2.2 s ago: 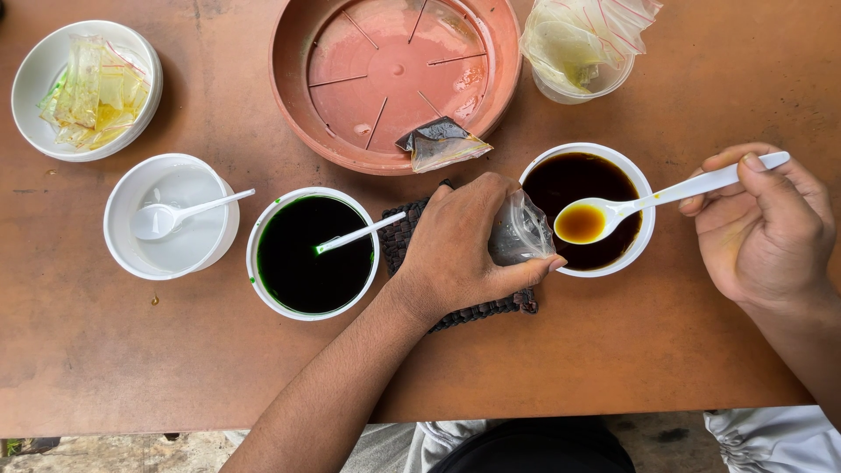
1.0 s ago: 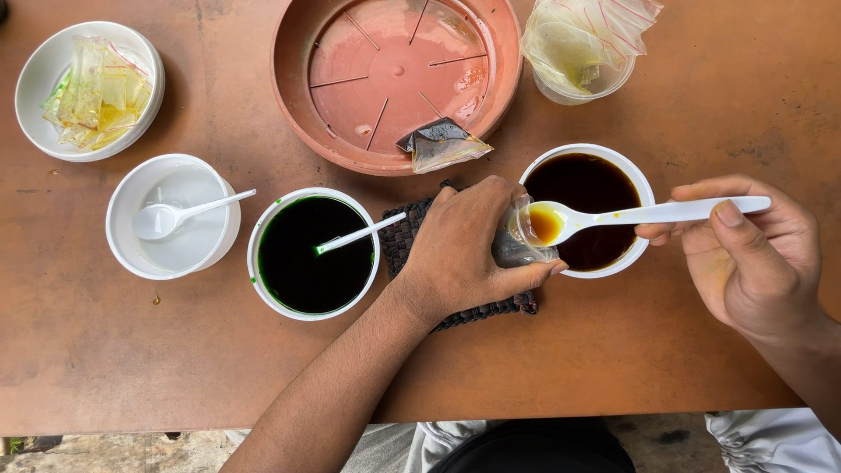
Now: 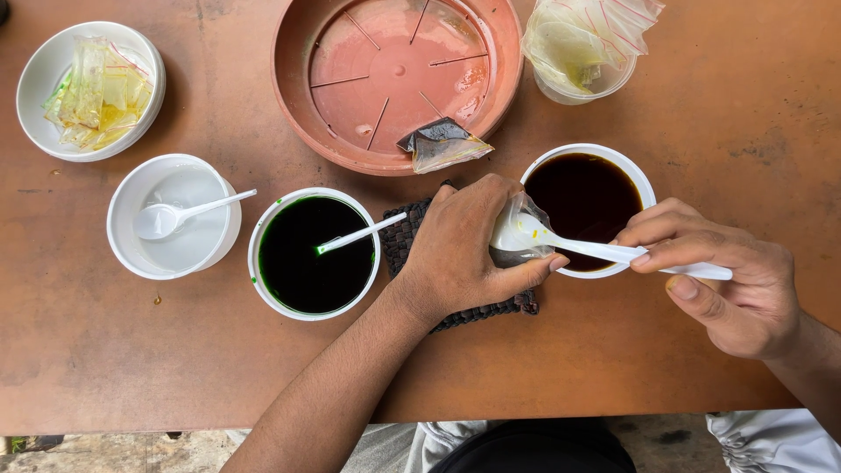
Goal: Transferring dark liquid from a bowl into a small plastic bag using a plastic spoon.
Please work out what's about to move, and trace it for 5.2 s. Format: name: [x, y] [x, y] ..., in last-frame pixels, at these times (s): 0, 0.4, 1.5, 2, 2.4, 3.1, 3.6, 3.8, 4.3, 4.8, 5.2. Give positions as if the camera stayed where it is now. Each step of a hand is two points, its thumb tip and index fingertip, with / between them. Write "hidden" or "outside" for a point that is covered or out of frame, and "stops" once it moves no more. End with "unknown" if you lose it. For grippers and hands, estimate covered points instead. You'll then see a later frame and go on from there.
white plastic spoon with amber stain: [610, 252] [653, 215] [646, 206] [649, 209] [653, 206] [662, 202] [641, 220] [635, 234] [640, 223] [668, 186] [648, 190]
right hand: [674, 283]/[637, 267] [744, 219]/[693, 208] [705, 170]/[671, 180] [709, 168]/[677, 182] [718, 163]/[690, 178] [739, 178]/[708, 183] [703, 223]/[680, 208] [692, 249]/[671, 226] [710, 243]/[686, 230] [739, 158]/[714, 167] [709, 165]/[683, 173]

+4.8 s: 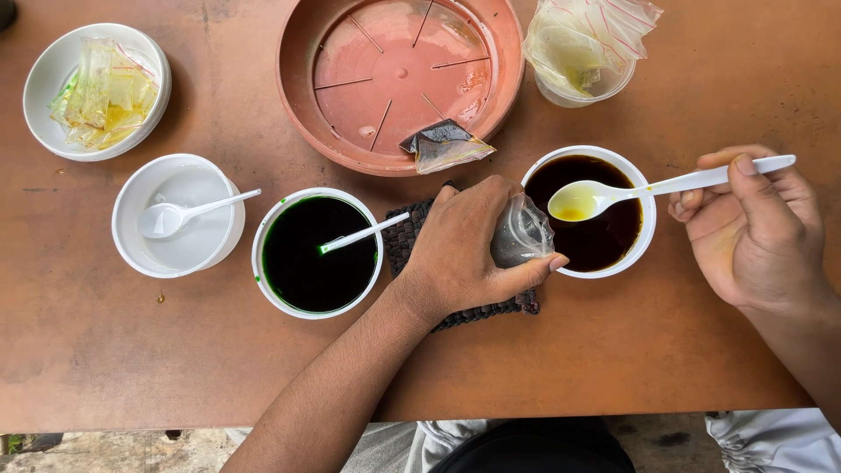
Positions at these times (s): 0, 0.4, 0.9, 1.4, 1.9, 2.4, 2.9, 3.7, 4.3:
white plastic spoon with amber stain: [668, 187] [648, 191] [647, 206] [651, 210] [675, 200] [648, 221] [619, 257] [658, 187] [644, 197]
left hand: [562, 263]/[519, 216] [562, 262]/[519, 217] [559, 259]/[516, 215] [562, 256]/[513, 217] [560, 262]/[515, 215] [563, 267]/[521, 215] [561, 259]/[517, 215] [559, 251]/[509, 212] [550, 242]/[505, 199]
right hand: [737, 160]/[713, 169] [708, 167]/[682, 174] [701, 173]/[673, 183] [706, 173]/[683, 185] [749, 169]/[721, 177] [709, 223]/[675, 204] [664, 280]/[643, 264] [725, 166]/[690, 170] [698, 173]/[664, 179]

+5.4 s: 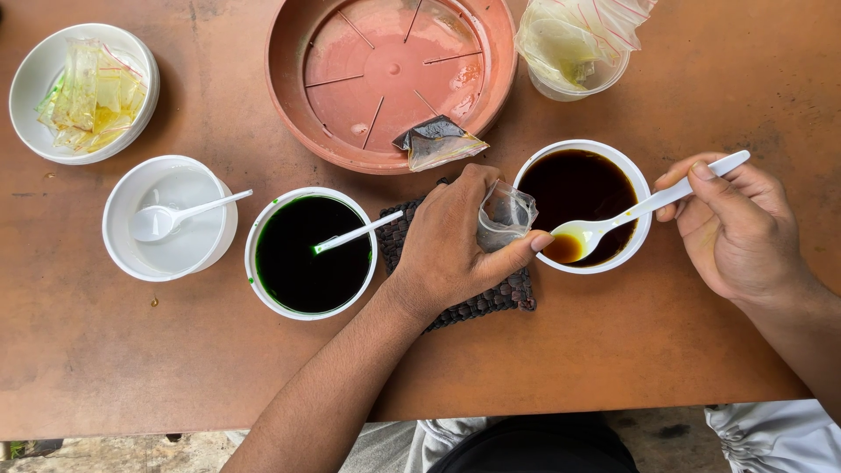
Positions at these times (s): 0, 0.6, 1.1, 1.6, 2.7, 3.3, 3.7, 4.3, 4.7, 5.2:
white plastic spoon with amber stain: [645, 206] [651, 207] [675, 199] [661, 213] [666, 181] [641, 194] [644, 205] [655, 206] [679, 196] [656, 216]
small clear plastic bag: [506, 217] [506, 218] [514, 228] [528, 241] [508, 221] [501, 214] [502, 214] [505, 218] [511, 225] [525, 239]
left hand: [544, 238]/[501, 197] [545, 239]/[501, 199] [555, 260]/[506, 211] [564, 274]/[528, 210] [550, 248]/[500, 197] [540, 235]/[494, 183] [541, 235]/[495, 188] [545, 238]/[499, 192] [552, 250]/[510, 210] [558, 268]/[527, 210]
right hand: [695, 167]/[663, 183] [705, 168]/[677, 180] [745, 162]/[712, 172] [729, 200]/[698, 191] [724, 161]/[700, 162] [686, 172]/[658, 177] [684, 174]/[656, 187] [705, 171]/[680, 180] [742, 165]/[714, 175] [722, 201]/[679, 201]

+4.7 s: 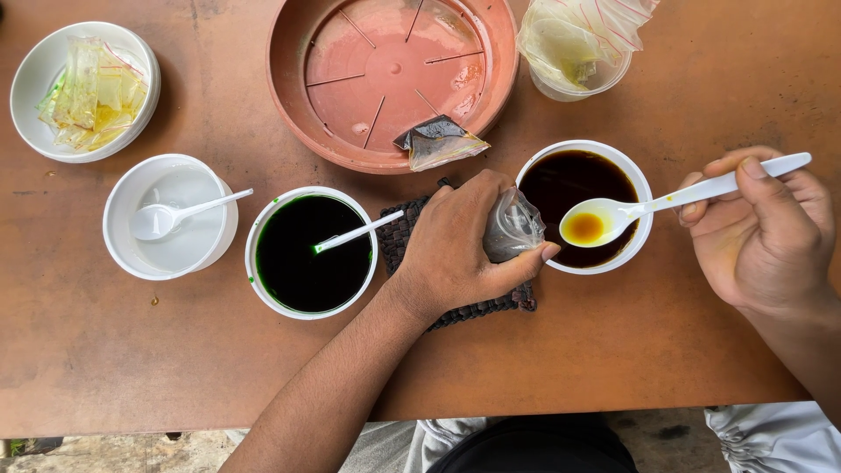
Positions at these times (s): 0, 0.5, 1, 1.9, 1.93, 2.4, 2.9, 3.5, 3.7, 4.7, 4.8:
white plastic spoon with amber stain: [681, 197] [657, 217] [627, 256] [652, 181] [651, 182] [644, 198] [645, 210] [656, 209] [664, 202] [650, 227] [646, 232]
small clear plastic bag: [513, 225] [526, 240] [524, 235] [514, 221] [514, 221] [512, 221] [513, 221] [513, 221] [518, 229] [527, 240] [528, 240]
left hand: [554, 251]/[512, 210] [559, 269]/[528, 210] [560, 267]/[524, 210] [553, 248]/[512, 199] [553, 248]/[511, 198] [551, 247]/[509, 200] [553, 246]/[511, 203] [551, 247]/[512, 199] [558, 261]/[514, 211] [562, 268]/[527, 208] [562, 268]/[528, 208]
right hand: [744, 166]/[716, 175] [724, 202]/[681, 202] [688, 281]/[638, 249] [723, 158]/[675, 166] [720, 158]/[673, 166] [702, 164]/[656, 182] [701, 165]/[661, 191] [715, 158]/[678, 186] [732, 155]/[690, 183] [694, 235]/[665, 213] [684, 244]/[663, 217]

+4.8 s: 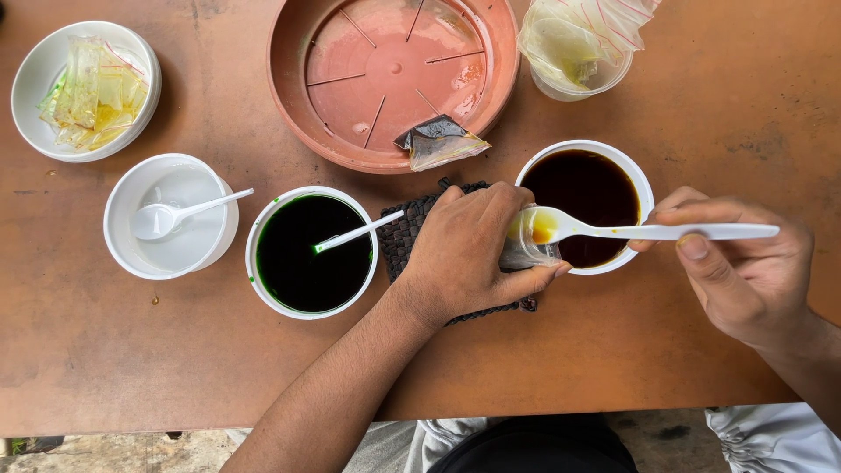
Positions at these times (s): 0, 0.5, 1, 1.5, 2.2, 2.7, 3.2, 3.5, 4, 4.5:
white plastic spoon with amber stain: [647, 233] [649, 234] [656, 185] [649, 201] [657, 207] [675, 200] [653, 226] [636, 252] [698, 182] [654, 186]
small clear plastic bag: [528, 240] [524, 231] [520, 229] [520, 229] [520, 230] [524, 234] [525, 238] [522, 233] [517, 226] [516, 227]
right hand: [685, 245]/[664, 217] [704, 250]/[676, 230] [701, 173]/[676, 173] [685, 182]/[654, 188] [703, 175]/[683, 180] [734, 181]/[702, 181] [699, 238]/[664, 210] [676, 278]/[648, 257] [763, 166]/[734, 163] [697, 175]/[670, 170]

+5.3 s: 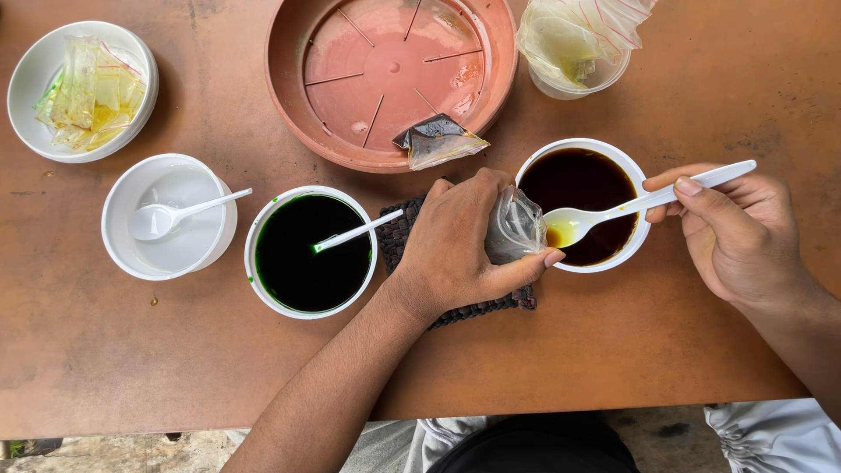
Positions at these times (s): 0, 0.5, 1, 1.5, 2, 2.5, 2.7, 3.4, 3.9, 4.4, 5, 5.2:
white plastic spoon with amber stain: [647, 201] [651, 207] [660, 203] [675, 207] [649, 251] [663, 239] [688, 187] [644, 193] [641, 203] [646, 206] [660, 199] [673, 196]
small clear plastic bag: [515, 226] [516, 225] [515, 226] [527, 239] [529, 241] [516, 227] [512, 222] [507, 217] [508, 217] [508, 216] [509, 219] [513, 223]
left hand: [554, 258]/[512, 207] [556, 258]/[515, 208] [557, 261]/[511, 207] [557, 271]/[526, 206] [561, 271]/[530, 212] [557, 257]/[510, 214] [553, 247]/[508, 202] [545, 234]/[503, 192] [545, 237]/[499, 196] [545, 237]/[499, 196] [548, 240]/[501, 199] [555, 250]/[507, 206]
right hand: [679, 183]/[654, 186] [685, 183]/[661, 189] [703, 176]/[682, 180] [729, 186]/[711, 181] [680, 259]/[667, 236] [721, 259]/[697, 240] [744, 169]/[722, 172] [685, 170]/[660, 177] [677, 175]/[656, 184] [684, 176]/[659, 188] [709, 167]/[689, 174] [730, 168]/[710, 166]

